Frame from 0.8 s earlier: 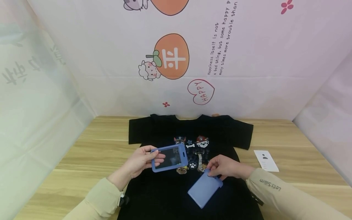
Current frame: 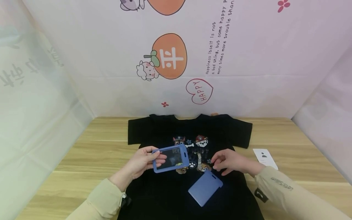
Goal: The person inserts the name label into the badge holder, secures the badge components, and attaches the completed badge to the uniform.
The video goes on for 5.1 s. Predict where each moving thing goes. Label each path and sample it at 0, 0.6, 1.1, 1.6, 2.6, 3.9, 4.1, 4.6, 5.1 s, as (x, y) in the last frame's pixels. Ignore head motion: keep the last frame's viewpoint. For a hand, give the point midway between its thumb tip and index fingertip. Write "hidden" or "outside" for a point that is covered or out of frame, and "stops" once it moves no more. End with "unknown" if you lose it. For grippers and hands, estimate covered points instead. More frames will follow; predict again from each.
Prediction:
left hand: (165, 153) (165, 154) (166, 155) (167, 155) (169, 157) stops
right hand: (215, 165) (222, 166) (244, 162) unknown

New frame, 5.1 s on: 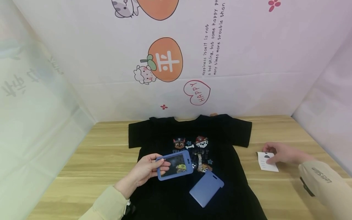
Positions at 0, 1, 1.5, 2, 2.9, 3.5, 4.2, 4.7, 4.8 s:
blue badge holder frame with clear window: (174, 165) (175, 164) (175, 162) (174, 161) (176, 161) (182, 160) (185, 160) stops
white printed ID card: (267, 161) (269, 166) (267, 162) (256, 160) (231, 154) (210, 158) (202, 159) (201, 151) (201, 150)
left hand: (169, 161) (170, 160) (168, 158) (168, 156) (170, 157) (176, 155) stops

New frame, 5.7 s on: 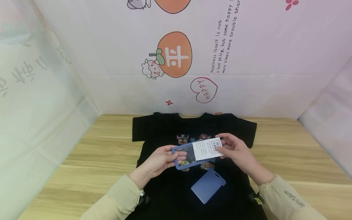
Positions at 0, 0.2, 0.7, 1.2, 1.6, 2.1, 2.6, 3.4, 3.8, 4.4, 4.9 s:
white printed ID card: (208, 149) (207, 150) (201, 152) (197, 153) (194, 155) (193, 156) (192, 156) (192, 156) (191, 155) (192, 157) (188, 157)
right hand: (219, 142) (218, 143) (212, 146) (208, 146) (205, 149) (204, 150) (203, 150) (205, 149) (205, 146) stops

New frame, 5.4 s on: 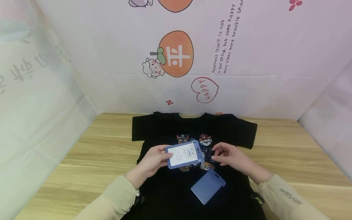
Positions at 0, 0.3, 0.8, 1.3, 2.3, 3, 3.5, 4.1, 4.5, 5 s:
blue badge holder frame with clear window: (184, 155) (182, 154) (180, 154) (177, 154) (170, 156) stops
white printed ID card: (183, 155) (180, 154) (178, 154) (175, 154) (168, 156) stops
left hand: (177, 150) (175, 149) (173, 149) (170, 150) (163, 152) stops
right hand: (215, 154) (217, 160) (218, 167) (219, 174) (213, 189) (214, 186) (214, 183) (214, 182) (214, 182) (215, 177)

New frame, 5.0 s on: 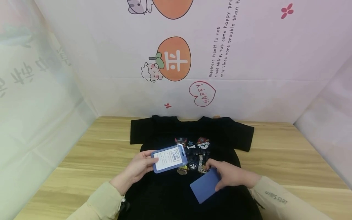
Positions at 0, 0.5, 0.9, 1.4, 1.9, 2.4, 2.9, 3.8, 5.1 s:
blue badge holder frame with clear window: (169, 159) (171, 158) (175, 156) (180, 156) (183, 157) (184, 158) (185, 158) (187, 158) (188, 159)
solid blue badge back cover: (207, 185) (212, 179) (214, 175) (220, 167) (220, 157) (219, 148) (215, 149) (213, 151) (213, 154)
white printed ID card: (168, 159) (170, 158) (173, 157) (179, 156) (181, 157) (183, 158) (183, 158) (185, 158) (186, 159)
left hand: (163, 155) (165, 154) (169, 153) (174, 153) (176, 153) (178, 154) (178, 154) stops
right hand: (213, 179) (216, 170) (220, 163) (226, 155) (231, 148) (231, 141) (226, 140) (225, 142) (224, 145)

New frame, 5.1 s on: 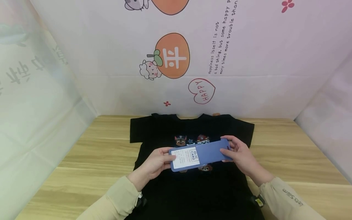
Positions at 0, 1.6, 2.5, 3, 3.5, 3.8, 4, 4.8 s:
solid blue badge back cover: (213, 152) (208, 156) (205, 156) (202, 157) (201, 157) stops
right hand: (224, 143) (218, 147) (215, 148) (212, 148) (214, 146) stops

